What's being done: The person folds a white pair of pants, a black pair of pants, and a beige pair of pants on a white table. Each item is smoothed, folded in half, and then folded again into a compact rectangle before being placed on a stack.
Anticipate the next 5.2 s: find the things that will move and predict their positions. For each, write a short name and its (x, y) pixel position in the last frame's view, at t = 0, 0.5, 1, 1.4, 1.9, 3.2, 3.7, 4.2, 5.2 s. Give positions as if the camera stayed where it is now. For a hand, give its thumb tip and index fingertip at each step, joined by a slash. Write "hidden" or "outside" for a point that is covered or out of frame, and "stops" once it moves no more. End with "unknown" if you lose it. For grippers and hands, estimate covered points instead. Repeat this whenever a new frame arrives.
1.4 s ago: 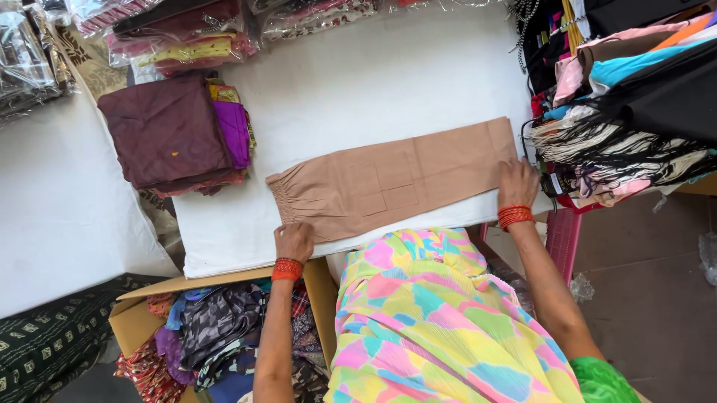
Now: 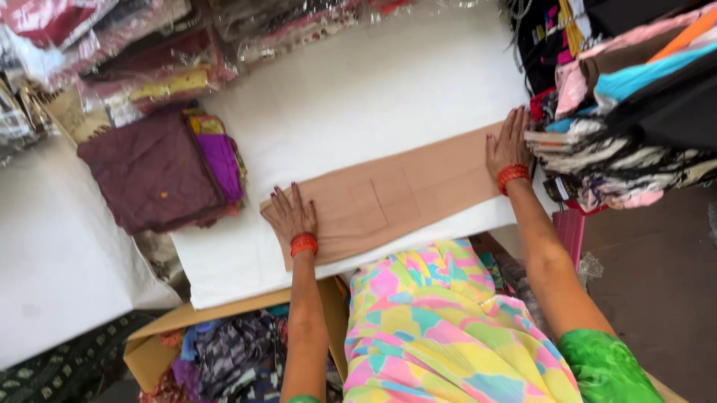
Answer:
beige pair of pants: (390, 194) (384, 195) (384, 195) (384, 195) (387, 195) (346, 204) (342, 205) (339, 211) (388, 193)
left hand: (310, 199)/(292, 181) (352, 234)/(330, 214) (327, 242)/(301, 226) (331, 240)/(304, 225) (346, 231)/(333, 215) (339, 211)/(339, 210) (327, 220)/(324, 211) (331, 227)/(318, 214) (295, 211)/(282, 187)
right hand: (488, 134)/(514, 106) (393, 212)/(396, 181) (508, 166)/(528, 147) (500, 172)/(521, 151) (498, 167)/(513, 161) (438, 225)/(435, 218) (438, 219)/(434, 214) (412, 214)/(410, 198) (502, 153)/(513, 145)

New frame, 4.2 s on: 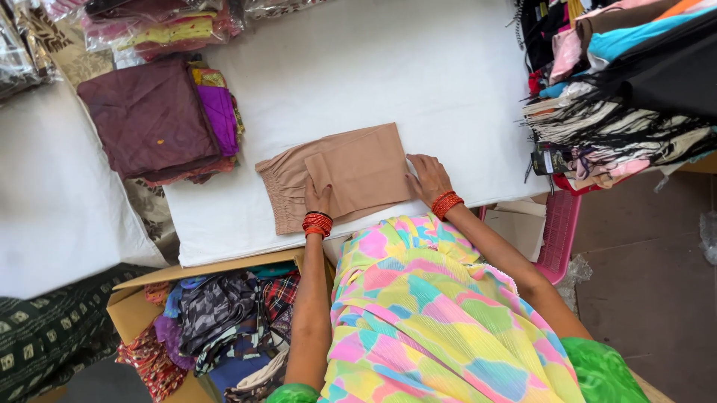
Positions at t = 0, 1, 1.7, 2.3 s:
beige pair of pants: (338, 177) (388, 165) (388, 168) (369, 109)
left hand: (329, 186)/(317, 172) (295, 168)/(285, 143) (274, 173)/(269, 164) (245, 170)/(252, 170)
right hand: (410, 174)/(409, 157) (504, 124)/(516, 119) (490, 128)/(483, 111) (514, 84)/(505, 84)

